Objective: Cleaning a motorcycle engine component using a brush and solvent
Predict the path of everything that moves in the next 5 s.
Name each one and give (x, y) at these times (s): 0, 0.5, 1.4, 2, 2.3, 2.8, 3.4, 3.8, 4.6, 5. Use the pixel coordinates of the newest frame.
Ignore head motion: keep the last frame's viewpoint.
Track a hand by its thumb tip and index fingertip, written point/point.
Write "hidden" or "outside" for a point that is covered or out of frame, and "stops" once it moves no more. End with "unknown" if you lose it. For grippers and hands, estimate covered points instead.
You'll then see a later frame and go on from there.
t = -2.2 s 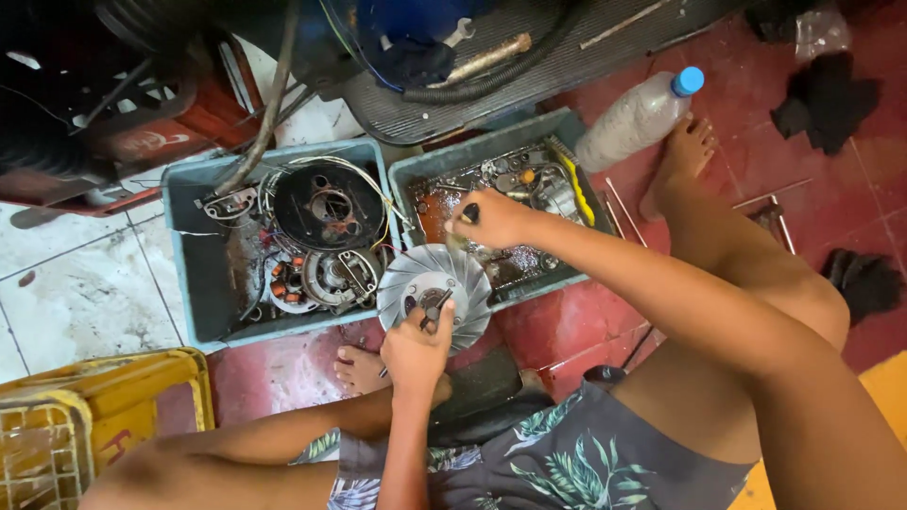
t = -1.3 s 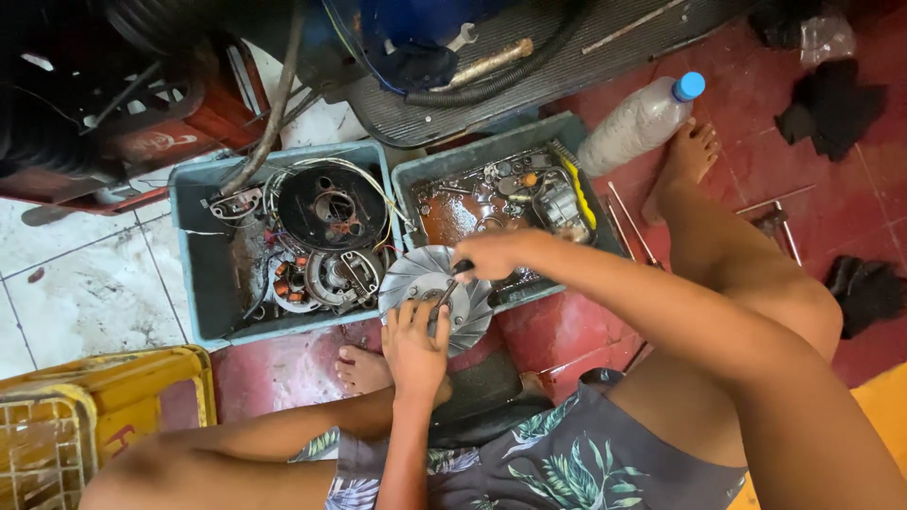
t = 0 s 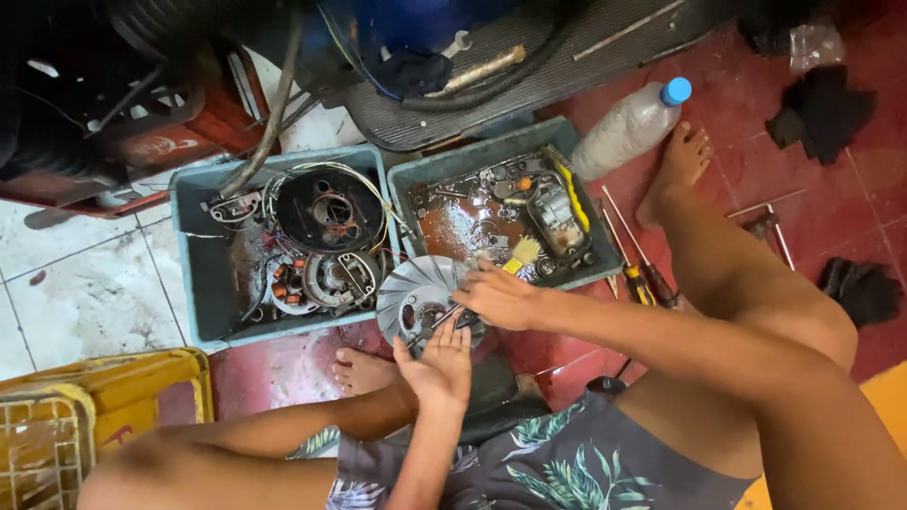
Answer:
black-handled brush with yellow bristles: (512, 266) (519, 301) (506, 241) (492, 257) (488, 264) (494, 253) (479, 275) (494, 260) (492, 252) (484, 258)
left hand: (390, 341)/(441, 321) (386, 323)/(439, 303) (388, 319)/(431, 314) stops
right hand: (482, 314)/(468, 301) (486, 319)/(481, 313) (505, 239)/(495, 242) (481, 266)/(479, 262) (480, 278)/(476, 278) (483, 260)/(480, 259) (472, 289)/(468, 287) (485, 266)/(481, 263) (485, 252)/(479, 252) (484, 263)/(475, 262)

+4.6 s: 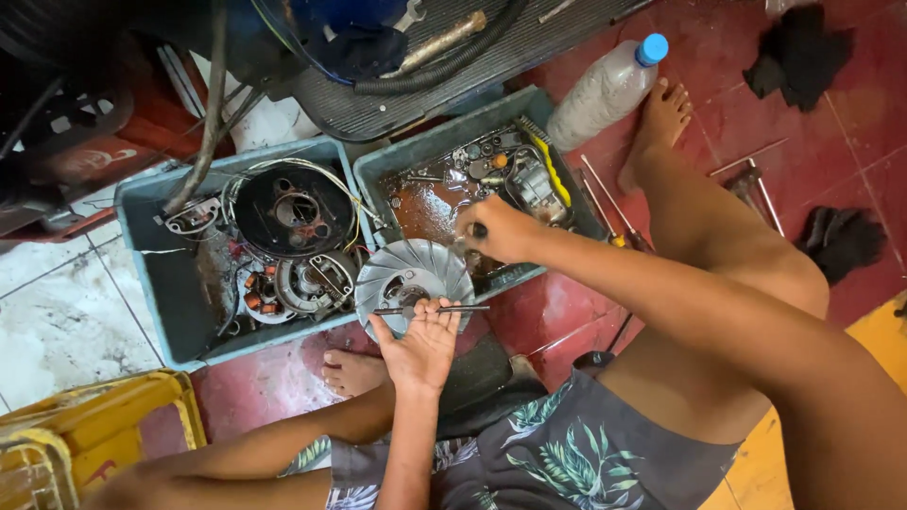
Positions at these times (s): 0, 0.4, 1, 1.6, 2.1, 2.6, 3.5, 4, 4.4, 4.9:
black-handled brush with yellow bristles: (472, 242) (463, 249) (469, 243) (464, 254) (467, 254) (462, 255) (458, 242) (463, 264) (470, 250) (473, 242)
left hand: (370, 317)/(415, 314) (369, 317)/(415, 313) (370, 316)/(416, 313) (370, 318)/(415, 314) (370, 316)/(415, 313) (369, 318)/(416, 313) (379, 310)/(415, 324) (397, 305)/(414, 327) stops
right hand: (465, 242)/(458, 243) (464, 254)/(455, 254) (459, 255)/(453, 254) (460, 271)/(451, 274) (460, 267)/(455, 271) (462, 265)/(453, 267) (453, 246)/(450, 242) (456, 268)/(465, 266) (466, 272)/(464, 266) (463, 238)/(467, 238)

